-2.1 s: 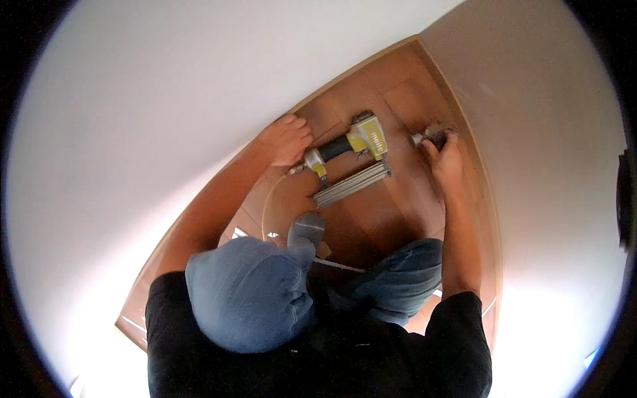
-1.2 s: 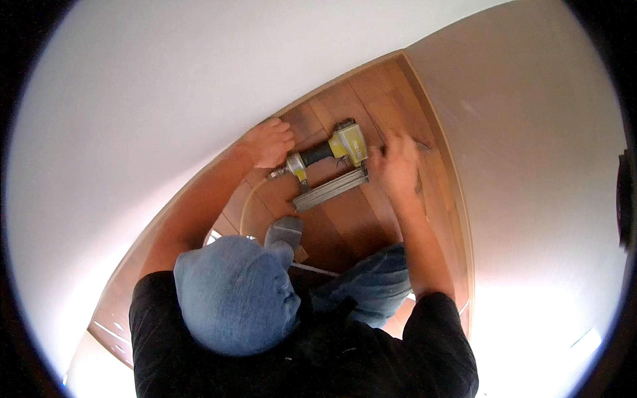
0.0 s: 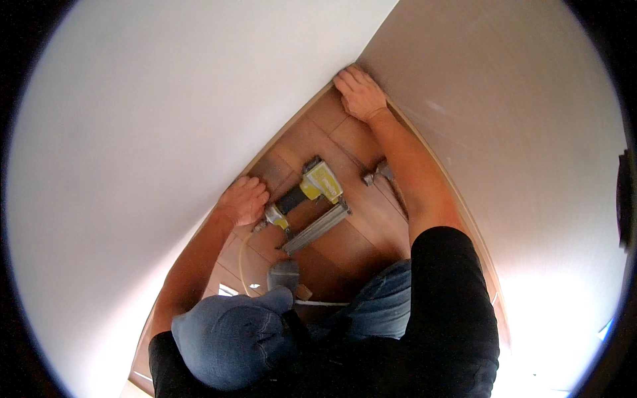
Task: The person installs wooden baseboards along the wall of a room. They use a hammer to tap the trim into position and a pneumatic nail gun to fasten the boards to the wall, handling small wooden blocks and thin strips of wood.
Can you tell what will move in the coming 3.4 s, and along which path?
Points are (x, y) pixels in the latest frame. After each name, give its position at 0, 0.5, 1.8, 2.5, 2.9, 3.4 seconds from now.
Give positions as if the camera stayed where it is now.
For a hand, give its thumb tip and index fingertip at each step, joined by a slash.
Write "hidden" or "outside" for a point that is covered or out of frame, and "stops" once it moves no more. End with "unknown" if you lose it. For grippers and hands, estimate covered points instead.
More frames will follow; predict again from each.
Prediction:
small brown cardboard shim: (303, 293) (303, 293) (303, 293) (303, 293) (303, 286) (294, 269)
left hand: (261, 210)/(260, 199) (258, 205)/(259, 195) (262, 202)/(267, 191) (236, 250)/(234, 242) (235, 257)/(232, 246) (288, 276)/(286, 265)
right hand: (346, 94)/(335, 77) (339, 98)/(337, 78) (343, 94)/(345, 92) (322, 204)/(326, 198) (306, 285)/(309, 272) (296, 267)/(294, 250)

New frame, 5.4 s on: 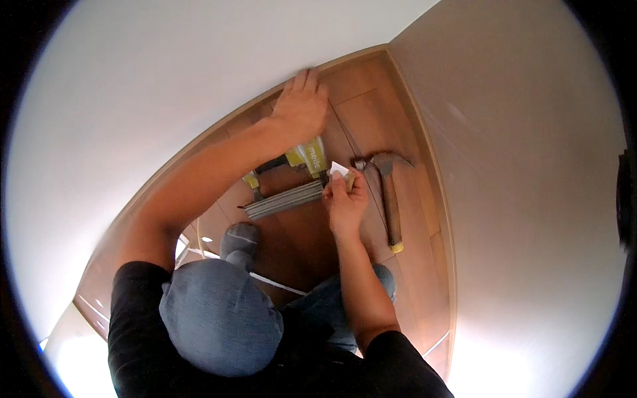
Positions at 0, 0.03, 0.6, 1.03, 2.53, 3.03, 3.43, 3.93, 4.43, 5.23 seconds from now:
claw hammer with wooden handle: (387, 189) (387, 189) (387, 189) (387, 189) (387, 189) (387, 189) (387, 189) (387, 189) (384, 184) (349, 18)
small brown cardboard shim: (341, 174) (342, 174) (406, 74) (374, 54) (365, 57) (368, 50) stops
left hand: (322, 111)/(320, 84) (323, 110)/(320, 84) (356, 94)/(352, 86) (358, 92)/(355, 85) (353, 84)/(351, 80) (338, 98)/(345, 90) (280, 123)/(293, 116) (283, 130)/(299, 122) (283, 131)/(296, 119) (281, 135)/(300, 119)
right hand: (337, 173)/(338, 170) (338, 174)/(340, 170) (407, 78)/(409, 66) (386, 61)/(382, 52) (377, 59)/(375, 54) (381, 100)/(395, 80) (347, 178)/(359, 165) (293, 201)/(298, 195) (380, 183)/(396, 173) (332, 19)/(349, 17)

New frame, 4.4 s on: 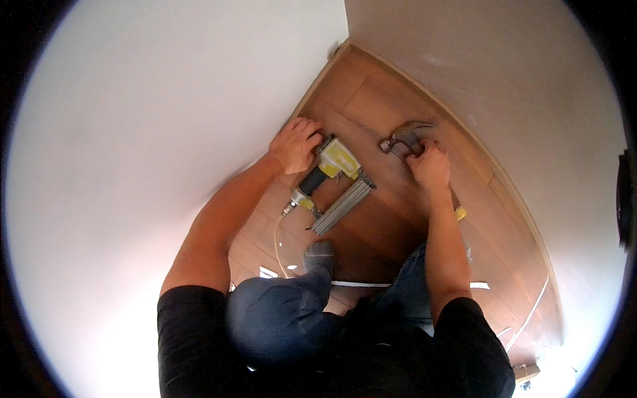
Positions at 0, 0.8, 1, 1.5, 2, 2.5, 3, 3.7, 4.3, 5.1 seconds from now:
claw hammer with wooden handle: (420, 155) (300, 46) (294, 40) (307, 47) (313, 48) (322, 42) (320, 33) (420, 137) (395, 142) (395, 142)
yellow-green pneumatic nail gun: (329, 180) (329, 180) (329, 180) (329, 180) (329, 180) (329, 180) (329, 180) (329, 180) (329, 180) (397, 174)
left hand: (312, 153)/(318, 138) (313, 157)/(322, 136) (313, 159)/(321, 138) (313, 158)/(320, 138) (312, 152)/(321, 136) (300, 98)/(320, 105) (337, 114)/(338, 103) (337, 127)/(334, 124) stops
right hand: (416, 157)/(426, 140) (282, 55)/(292, 45) (273, 56)/(285, 42) (286, 56)/(294, 43) (290, 59)/(299, 45) (284, 56)/(301, 47) (298, 47)/(309, 30) (417, 142)/(434, 133) (349, 178)/(342, 157) (417, 174)/(409, 161)

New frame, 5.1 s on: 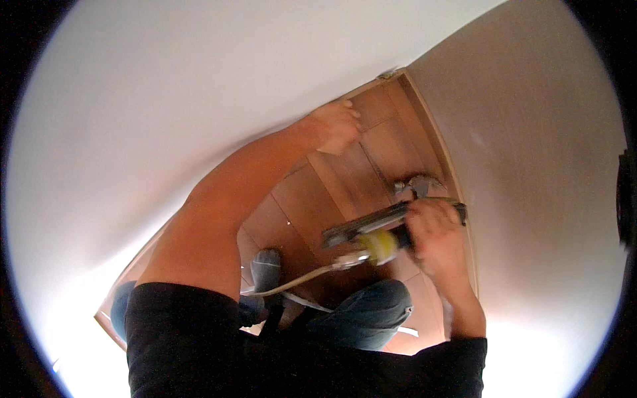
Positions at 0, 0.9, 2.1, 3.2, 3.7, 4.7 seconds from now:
yellow-green pneumatic nail gun: (398, 229) (416, 132) (417, 130) (416, 124) (413, 123) (453, 215)
right hand: (412, 233)/(412, 220) (411, 141)/(425, 142) (403, 146)/(407, 126) (401, 144)/(409, 122) (399, 142)/(404, 121) (408, 202)/(436, 180)

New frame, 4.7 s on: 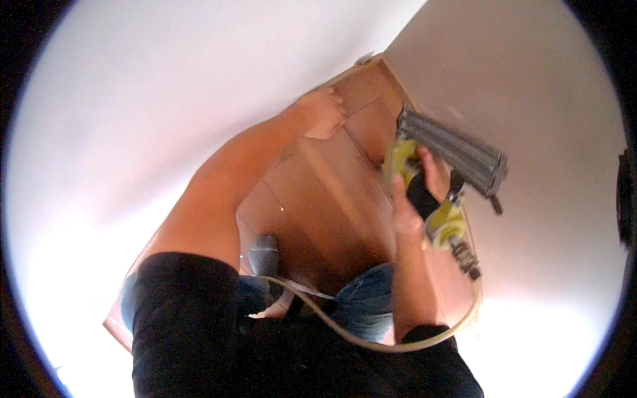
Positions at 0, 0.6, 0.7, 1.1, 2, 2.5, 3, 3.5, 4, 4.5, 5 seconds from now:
claw hammer with wooden handle: (411, 191) (411, 191) (411, 191) (411, 191) (411, 191) (411, 191) (411, 191) (411, 191) (411, 191) (411, 191) (432, 179)
yellow-green pneumatic nail gun: (436, 177) (377, 189) (374, 190) (380, 190) (292, 200) (304, 209) stops
small brown cardboard shim: (363, 60) (363, 39) (357, 41) (289, 95) (178, 231) (178, 231) (178, 231) (178, 231) (178, 231) (178, 231) (174, 235)
left hand: (335, 126)/(331, 122) (369, 60)/(365, 58) (361, 61)/(357, 59) (324, 92)/(314, 92) (190, 322)/(190, 318) (155, 311)/(156, 305) unknown
right hand: (393, 174)/(419, 150) (357, 194)/(377, 177) (355, 194)/(377, 178) (362, 195)/(386, 180) (322, 207)/(312, 186) (316, 211)/(305, 196) (316, 201)/(307, 185) (319, 162)/(310, 144) (357, 192)/(351, 178) (356, 158)/(346, 132) (435, 189)/(455, 175)

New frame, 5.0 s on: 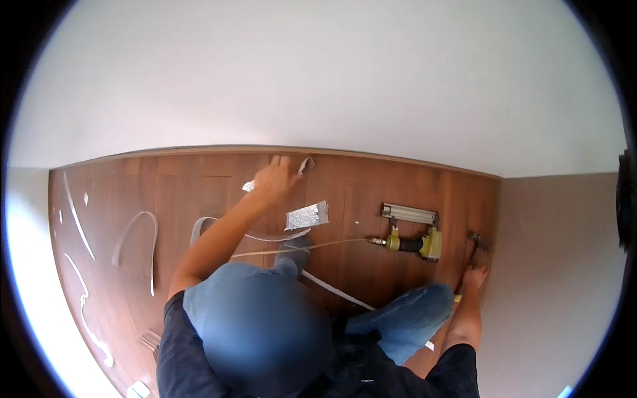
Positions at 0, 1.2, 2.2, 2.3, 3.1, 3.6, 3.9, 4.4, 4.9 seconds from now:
small brown cardboard shim: (306, 165) (344, 229) stops
left hand: (293, 176)/(285, 164) (218, 143)/(221, 148) (337, 145)/(337, 155) (339, 146)/(339, 156) (341, 154)/(338, 161) (361, 162)/(356, 162) (359, 161)/(354, 161) (315, 161)/(311, 167) (317, 147)/(320, 159)
right hand: (471, 265)/(485, 261) (453, 269)/(466, 266) (458, 257)/(467, 257) (458, 258)/(468, 258) (457, 260)/(468, 258) (459, 262)/(470, 261) (457, 259)/(464, 260) (463, 255)/(472, 255) (473, 239)/(472, 235)

